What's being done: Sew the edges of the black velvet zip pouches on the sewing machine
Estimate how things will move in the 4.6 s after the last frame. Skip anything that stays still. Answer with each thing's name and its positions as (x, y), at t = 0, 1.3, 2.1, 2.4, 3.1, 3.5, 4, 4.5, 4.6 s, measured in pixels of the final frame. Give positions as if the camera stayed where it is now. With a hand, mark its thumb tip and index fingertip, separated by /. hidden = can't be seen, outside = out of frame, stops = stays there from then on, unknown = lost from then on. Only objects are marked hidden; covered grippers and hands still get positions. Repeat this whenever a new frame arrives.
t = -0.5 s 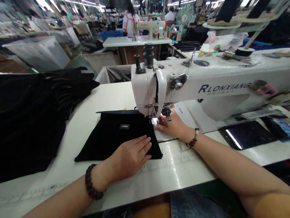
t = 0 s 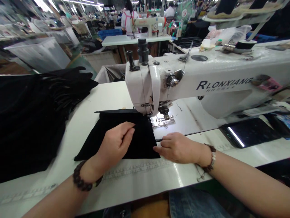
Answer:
black velvet zip pouch: (120, 134) (120, 136) (119, 134) (119, 125) (118, 111) (117, 109) (117, 110) (124, 175) (127, 177)
left hand: (133, 129)/(137, 128) (148, 159)/(156, 151) (147, 156)/(153, 153) (146, 144)/(151, 142) (143, 123)/(147, 124) (142, 121)/(146, 123) (143, 120)/(146, 121) (144, 134)/(148, 129) (145, 132)/(150, 128)
right hand: (160, 154)/(154, 149) (163, 158)/(169, 159) (162, 160)/(157, 156) (159, 148)/(156, 144) (156, 139)/(154, 135) (156, 139)/(154, 135) (156, 140)/(154, 135) (157, 147)/(153, 141) (157, 151)/(154, 147)

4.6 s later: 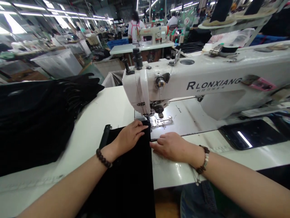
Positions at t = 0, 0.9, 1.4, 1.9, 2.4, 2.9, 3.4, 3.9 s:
black velvet zip pouch: (125, 173) (131, 169) (130, 167) (129, 163) (124, 168) (129, 170) stops
left hand: (143, 132)/(149, 128) (148, 131)/(152, 132) (146, 140)/(153, 135) (157, 187)/(158, 161) (124, 207)/(138, 189) (149, 215)/(161, 204) outside/(161, 211) outside/(164, 217)
right hand: (154, 150)/(152, 145) (156, 159)/(161, 159) (156, 159)/(163, 161) (167, 177)/(164, 179) (162, 208)/outside outside outside outside

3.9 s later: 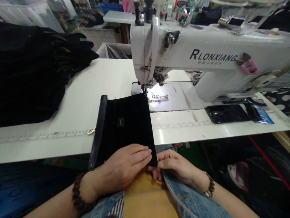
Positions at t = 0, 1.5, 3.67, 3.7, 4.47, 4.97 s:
black velvet zip pouch: (126, 128) (125, 106) (116, 84) (112, 92) (117, 123) (113, 119)
left hand: (146, 164)/(153, 159) (142, 128)/(148, 131) (131, 99)/(137, 101) (131, 99)/(137, 101) (141, 114)/(146, 106) (135, 133)/(143, 122)
right hand: (156, 165)/(158, 173) (153, 135)/(150, 138) (148, 105)/(147, 107) (149, 105)/(147, 107) (152, 107)/(149, 108) (158, 136)/(146, 123)

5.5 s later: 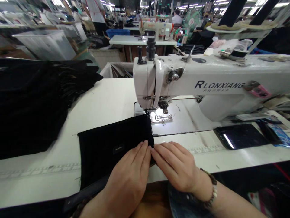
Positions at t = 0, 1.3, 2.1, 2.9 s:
black velvet zip pouch: (116, 151) (120, 124) (121, 121) (120, 114)
metal swing-away seam guide: (162, 119) (162, 119) (168, 125) (174, 116)
left hand: (142, 164)/(150, 149) (146, 132)/(151, 129) (145, 131)/(150, 129) (142, 124)/(148, 121)
right hand: (162, 161)/(152, 152) (154, 133)/(155, 138) (162, 131)/(169, 135) (153, 131)/(153, 123)

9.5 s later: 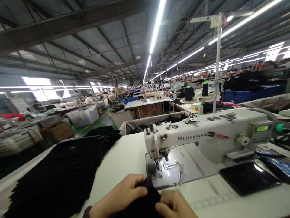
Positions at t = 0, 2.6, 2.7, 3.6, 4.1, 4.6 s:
black velvet zip pouch: (140, 203) (141, 195) (140, 199) (141, 190) stops
left hand: (146, 189)/(146, 191) (152, 180)/(151, 185) (154, 180)/(152, 185) (152, 159)/(155, 158) stops
right hand: (154, 207)/(165, 217) (161, 206)/(165, 207) (163, 210)/(164, 210) (165, 183)/(162, 184) (165, 184)/(163, 184) (164, 187)/(160, 186)

